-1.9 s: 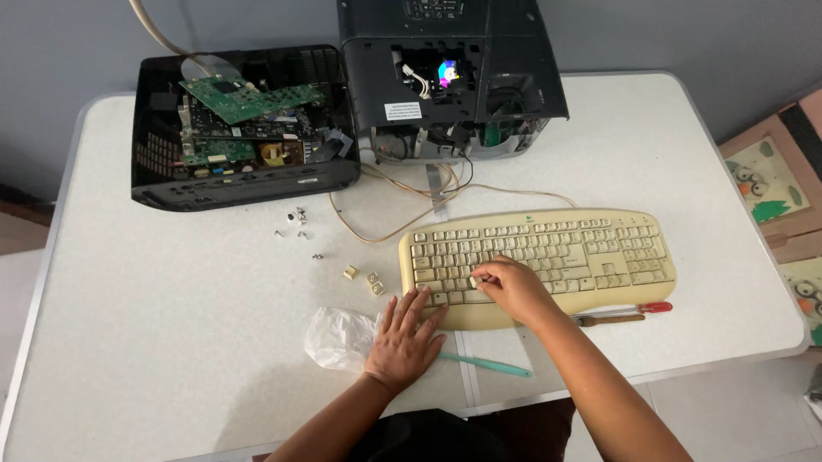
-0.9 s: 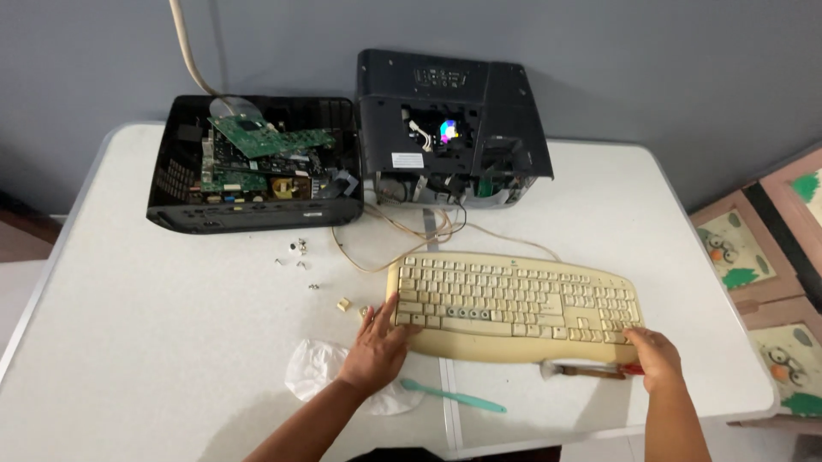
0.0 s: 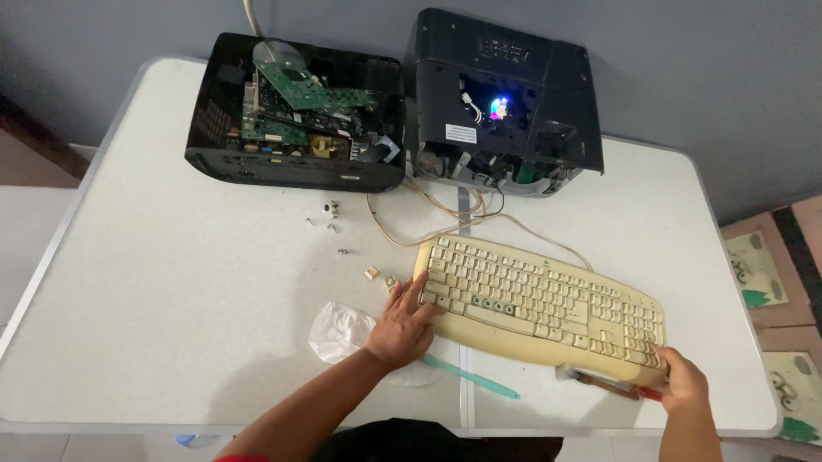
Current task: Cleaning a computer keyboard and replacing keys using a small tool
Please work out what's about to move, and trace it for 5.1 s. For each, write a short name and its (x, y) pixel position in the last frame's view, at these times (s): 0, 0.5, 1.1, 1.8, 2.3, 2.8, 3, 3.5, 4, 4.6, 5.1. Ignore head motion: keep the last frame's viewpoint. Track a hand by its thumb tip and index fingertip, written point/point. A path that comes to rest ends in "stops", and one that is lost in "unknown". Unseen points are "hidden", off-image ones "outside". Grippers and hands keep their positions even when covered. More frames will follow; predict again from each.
left hand: (425, 325)/(439, 310) (427, 324)/(440, 315) (430, 324)/(444, 316) (457, 357)/(463, 335) (459, 355)/(464, 334) (460, 355)/(464, 335) (460, 356)/(464, 334) (460, 356)/(464, 334) (460, 355)/(464, 335) (467, 351)/(474, 320) (477, 326)/(488, 302)
right hand: (656, 346)/(658, 351) (657, 345)/(657, 348) (669, 338)/(665, 351) (493, 308)/(491, 297) (489, 305)/(489, 301) (499, 299)/(496, 291) (502, 301)/(498, 291) (491, 306)/(490, 299) (491, 304)/(488, 300) (504, 330)/(494, 295) (491, 335)/(486, 312)

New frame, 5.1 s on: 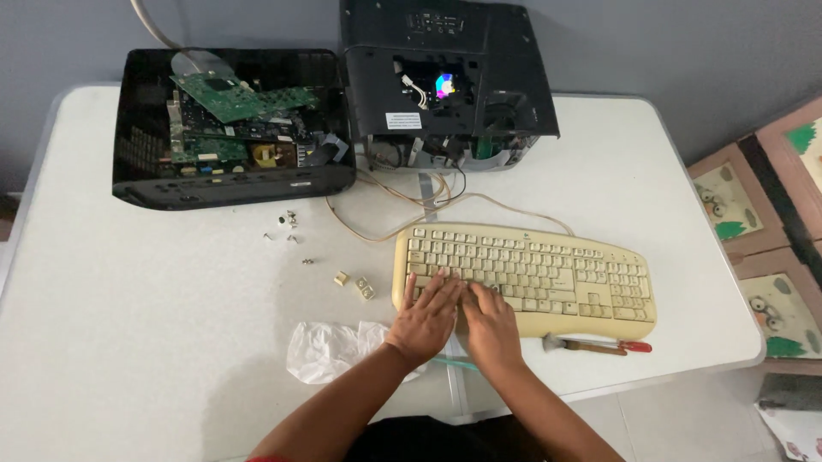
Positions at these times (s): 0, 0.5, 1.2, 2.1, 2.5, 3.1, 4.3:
teal toothbrush: (456, 363) (456, 363) (456, 363) (516, 310) (513, 293) (481, 343) (461, 340)
beige keycap: (340, 277) (340, 277) (340, 277) (340, 277) (340, 277) (340, 277) (415, 311)
left hand: (455, 312)/(462, 286) (456, 311)/(461, 284) (437, 333)/(432, 295) (370, 299)/(364, 283) (371, 299)/(359, 276) (343, 291)/(332, 263) (407, 320)/(411, 300)
right hand: (473, 318)/(464, 296) (472, 313)/(463, 296) (494, 305)/(468, 286) (529, 317)/(527, 308) (524, 296)/(521, 291) (487, 352)/(486, 344) (471, 368)/(467, 350)

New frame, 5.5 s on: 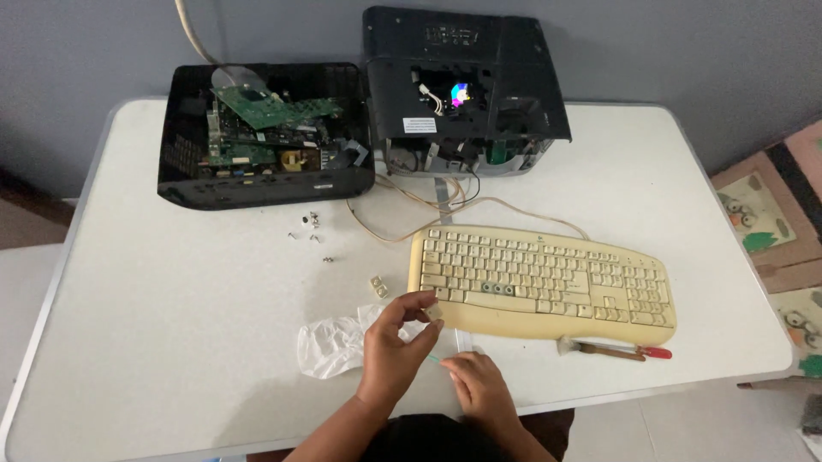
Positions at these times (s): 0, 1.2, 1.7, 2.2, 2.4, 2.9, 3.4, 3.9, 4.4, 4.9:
teal toothbrush: (441, 361) (462, 359) (462, 359) (462, 359) (462, 359) (462, 359) (461, 363) (485, 366) (491, 357) (492, 356)
beige keycap: (433, 313) (492, 285) (490, 287) (488, 287) (486, 281) (463, 350) (421, 335) (441, 331) (432, 328) (440, 330)
left hand: (435, 325)/(432, 299) (443, 350)/(454, 336) (441, 351)/(452, 339) (440, 351)/(451, 343) (441, 347)/(453, 336) (470, 361)/(467, 337) (425, 344)/(423, 318) (452, 345)/(449, 315) (439, 345)/(429, 319) (441, 335)/(442, 329)
right hand: (454, 373)/(443, 363) (496, 293)/(493, 281) (490, 293)/(488, 282) (492, 292)/(490, 282) (491, 291)/(489, 278) (480, 351)/(468, 361) (472, 372)/(470, 365) (500, 383)/(488, 372) (509, 388)/(496, 374) (510, 383)/(498, 367)

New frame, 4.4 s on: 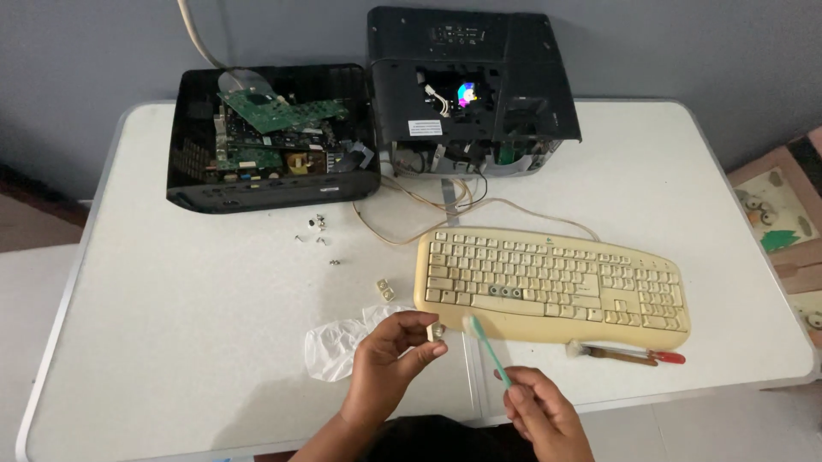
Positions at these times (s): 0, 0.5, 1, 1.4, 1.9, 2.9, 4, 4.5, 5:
teal toothbrush: (496, 362) (496, 361) (493, 378) (481, 372) (446, 360) (463, 361) stops
beige keycap: (435, 331) (444, 333) (446, 334) (445, 329) (447, 319) (518, 312) (495, 285) (494, 286) (499, 279)
left hand: (443, 348)/(433, 321) (445, 339)/(446, 333) (451, 348)/(448, 327) (450, 344)/(446, 322) (456, 333)/(444, 305) (461, 343)/(457, 325) (447, 352)/(451, 340) (447, 352)/(451, 340) (440, 334)/(438, 313)
right hand: (515, 391)/(501, 376) (516, 387)/(503, 370) (513, 397)/(483, 387) (495, 389)/(467, 383) (451, 366)/(447, 354) (518, 322)/(518, 307) (495, 291)/(491, 283) (494, 290)/(491, 285) (500, 286)/(499, 276)

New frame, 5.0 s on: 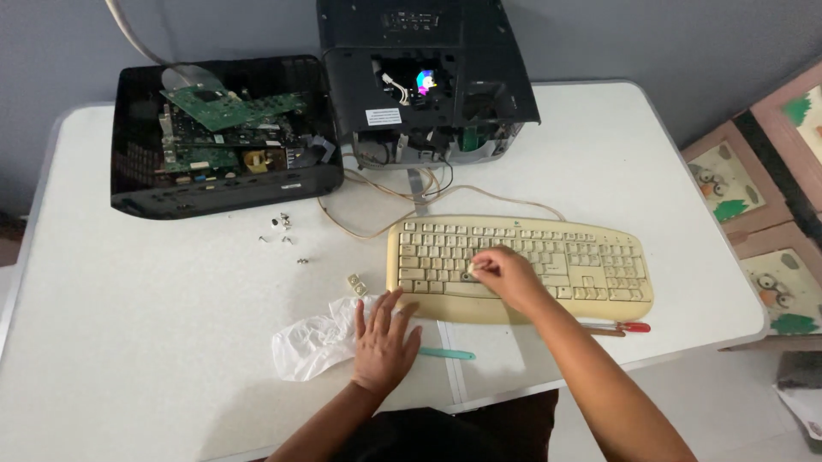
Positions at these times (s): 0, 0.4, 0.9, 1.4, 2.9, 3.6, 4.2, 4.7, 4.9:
beige keycap: (473, 268) (593, 272) (488, 275) (468, 275) (467, 275) (468, 276) (468, 278) (474, 268) (473, 270)
left hand: (417, 327)/(414, 307) (419, 308)/(404, 266) (431, 343)/(441, 320) (429, 340)/(437, 323) stops
right hand: (475, 274)/(473, 265) (590, 278)/(597, 266) (495, 283)/(489, 268) (472, 281)/(465, 268) (472, 280)/(465, 272) (482, 297)/(465, 274) (470, 282)/(468, 274) (480, 274)/(477, 262) (477, 277)/(474, 267)

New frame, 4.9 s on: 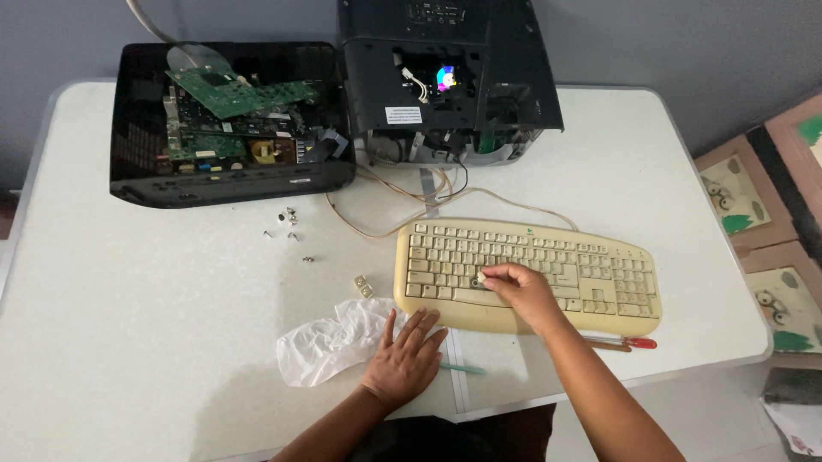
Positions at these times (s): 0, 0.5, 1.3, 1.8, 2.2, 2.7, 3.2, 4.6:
right hand: (485, 284)/(482, 273) (477, 289)/(476, 281) (489, 299)/(475, 282) (485, 308)/(473, 286) (487, 305)/(474, 286) (484, 302)/(475, 286) (494, 300)/(478, 282) (481, 284)/(475, 274)

